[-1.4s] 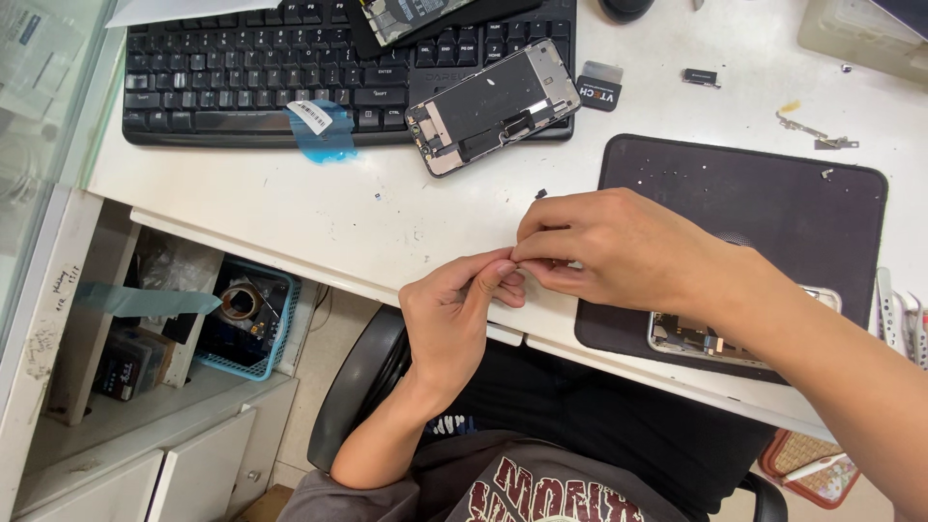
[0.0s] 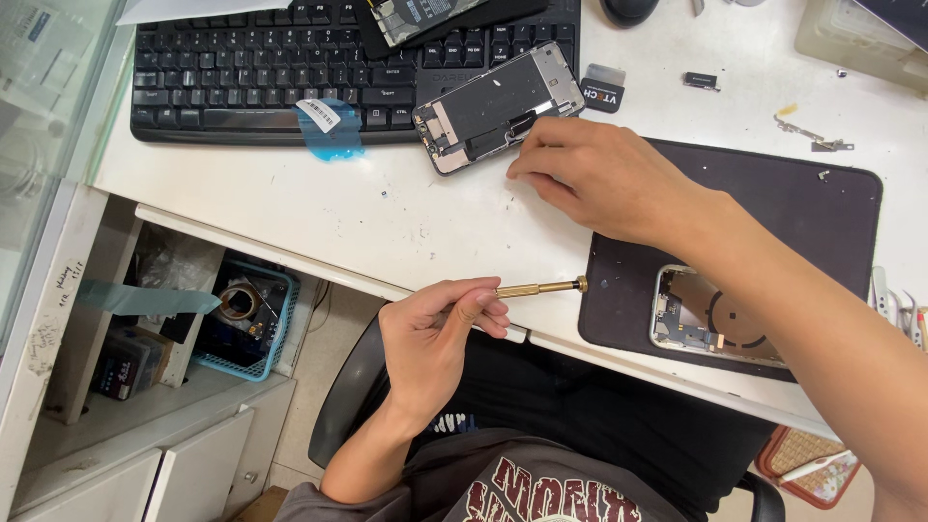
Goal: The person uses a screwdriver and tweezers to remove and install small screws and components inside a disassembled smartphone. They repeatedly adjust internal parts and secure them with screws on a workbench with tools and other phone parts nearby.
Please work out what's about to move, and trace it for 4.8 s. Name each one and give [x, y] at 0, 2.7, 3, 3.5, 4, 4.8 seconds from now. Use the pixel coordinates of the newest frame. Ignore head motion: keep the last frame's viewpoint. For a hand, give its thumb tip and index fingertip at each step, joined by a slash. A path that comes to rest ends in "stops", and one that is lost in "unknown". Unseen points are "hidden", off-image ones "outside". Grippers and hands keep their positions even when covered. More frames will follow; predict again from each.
gold precision screwdriver: [534, 289] hidden hidden hidden hidden [866, 332]
white desk drawer: [326, 273] [326, 273] [326, 273] [326, 273] [341, 304] [335, 318]
left hand: [484, 290]/[495, 278] [657, 402]/[621, 377] [656, 394]/[622, 374] [639, 409]/[617, 391] [609, 420]/[595, 405] [611, 398]/[595, 397]
right hand: [525, 183]/[516, 175] [843, 294]/[838, 306] [839, 302]/[827, 311] [833, 295]/[821, 308] [832, 282]/[810, 289] [843, 321]/[843, 316]

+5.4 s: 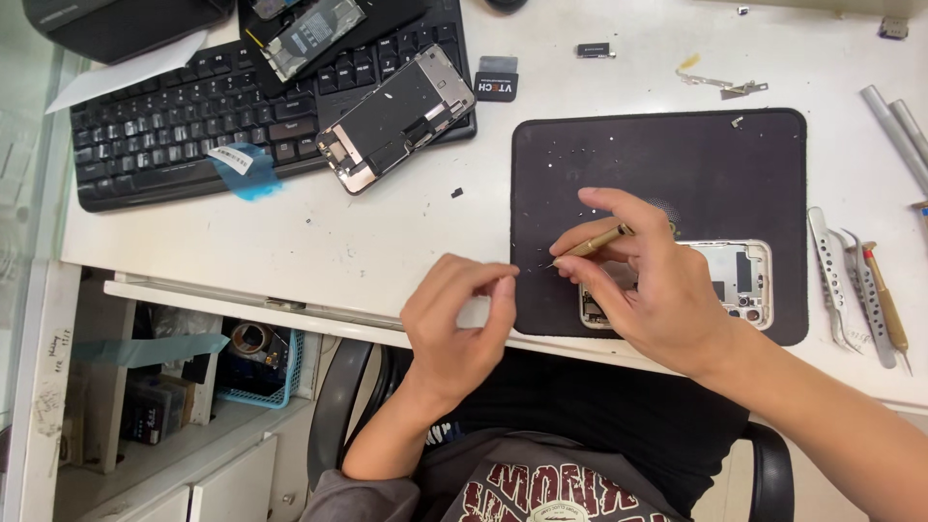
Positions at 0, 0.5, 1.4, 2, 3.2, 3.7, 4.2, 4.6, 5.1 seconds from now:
gold precision screwdriver: [594, 244] [623, 238] [665, 255] [663, 255] [680, 315] [647, 296] [642, 295] stops
left hand: [501, 278]/[505, 271] [557, 288]/[549, 262] [586, 290]/[579, 285] [586, 292]/[578, 287] [595, 343]/[591, 253] [605, 342]/[593, 254] stops
right hand: [573, 263]/[597, 192] [601, 257]/[632, 195] [642, 270]/[682, 206] [639, 273]/[678, 209] [667, 329]/[673, 306] [654, 318]/[656, 293] [651, 316]/[654, 293] [647, 316]/[651, 293] [645, 322]/[647, 294]

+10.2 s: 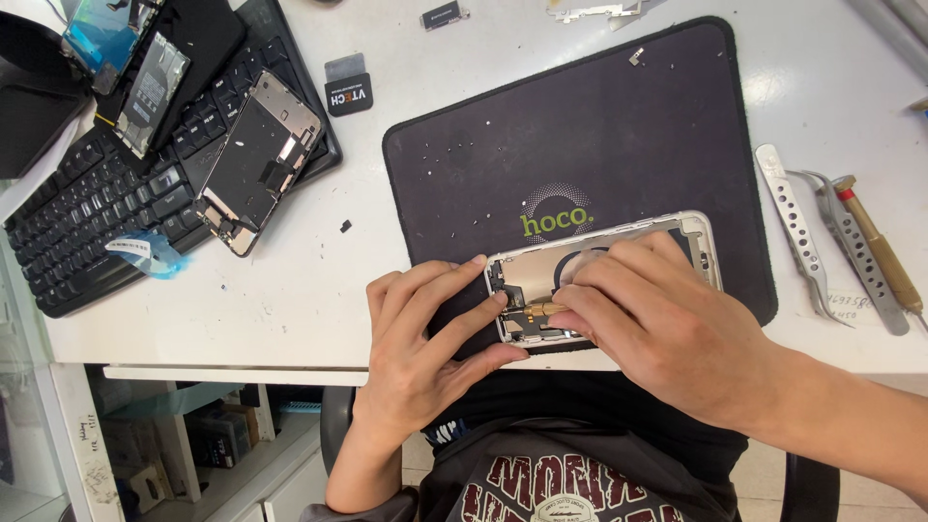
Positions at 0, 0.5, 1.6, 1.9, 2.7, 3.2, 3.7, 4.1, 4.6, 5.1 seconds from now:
gold precision screwdriver: [550, 307] [552, 306] [552, 309] [543, 309] [539, 306] [538, 307] [542, 307] [543, 304] [544, 312] [504, 300]
left hand: [520, 361]/[499, 303] [521, 360]/[497, 302] [520, 363]/[497, 303] [520, 363]/[497, 303] [519, 361]/[495, 300] [522, 358]/[472, 270] [523, 362]/[471, 273] [520, 360]/[489, 305] [525, 356]/[496, 308] [418, 325]/[380, 304]
right hand: [554, 333]/[565, 298] [557, 338]/[559, 301] [554, 337]/[561, 303] [550, 329]/[560, 295] [552, 324]/[562, 297] [549, 326]/[567, 302] [547, 320]/[571, 299] [547, 318]/[568, 298] [555, 328]/[567, 302] [525, 318]/[522, 286]

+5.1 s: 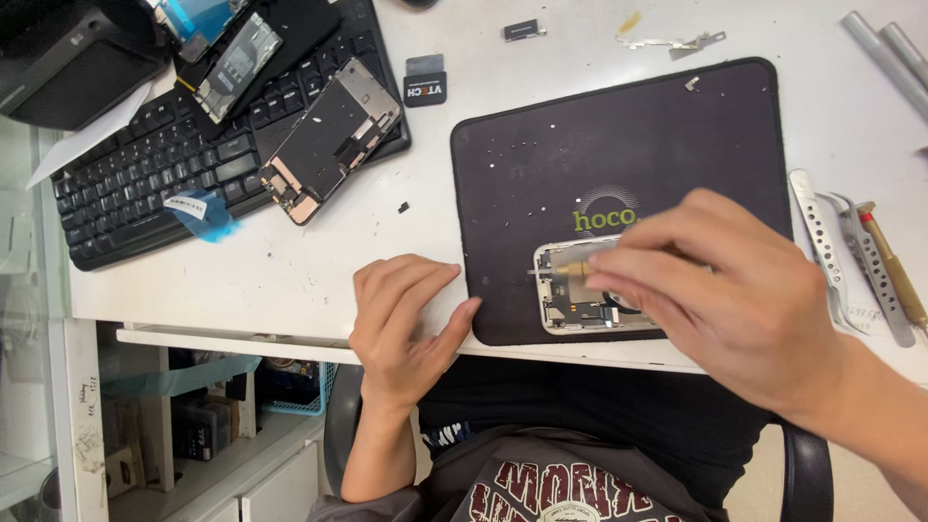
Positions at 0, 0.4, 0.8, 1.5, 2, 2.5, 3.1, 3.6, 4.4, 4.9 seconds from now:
gold precision screwdriver: [583, 268] [537, 231] [532, 230] [538, 265] [541, 267] [540, 266] [540, 270] [542, 272] [543, 271] [565, 271]
left hand: [478, 296]/[451, 269] [463, 275]/[454, 260] [480, 267]/[463, 241] [501, 278]/[492, 270] [501, 279]/[492, 269] [502, 279]/[492, 268] [510, 285]/[496, 265] [504, 285]/[490, 274] [505, 286]/[492, 275] [531, 328]/[495, 255]
right hand: [599, 288]/[604, 256] [546, 246]/[548, 223] [539, 238]/[546, 219] [550, 272]/[549, 252] [555, 274]/[553, 254] [553, 275]/[552, 252] [553, 281]/[550, 255] [553, 279]/[549, 255] [554, 282]/[554, 257] [579, 279]/[573, 251]

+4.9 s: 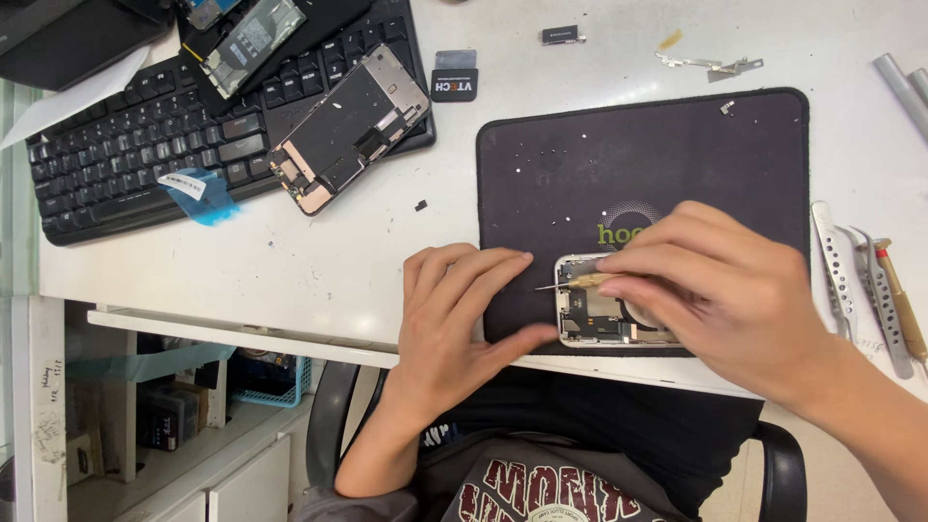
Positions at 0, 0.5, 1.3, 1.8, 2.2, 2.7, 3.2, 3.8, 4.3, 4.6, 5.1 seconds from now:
gold precision screwdriver: [594, 280] [616, 284] [619, 278] [612, 279] [626, 282] [624, 283] [617, 281] stops
left hand: [554, 335]/[523, 259] [577, 354]/[559, 242] [586, 350]/[567, 244] [585, 350]/[565, 247] [585, 353]/[564, 252] stops
right hand: [608, 288]/[605, 260] [622, 304]/[626, 276] [627, 301]/[628, 275] [620, 303]/[620, 274] [618, 312]/[617, 274] [628, 304]/[627, 273] [618, 300]/[624, 270] [619, 298]/[620, 264] [626, 296]/[622, 261] [628, 294]/[622, 264] [615, 298]/[619, 271]

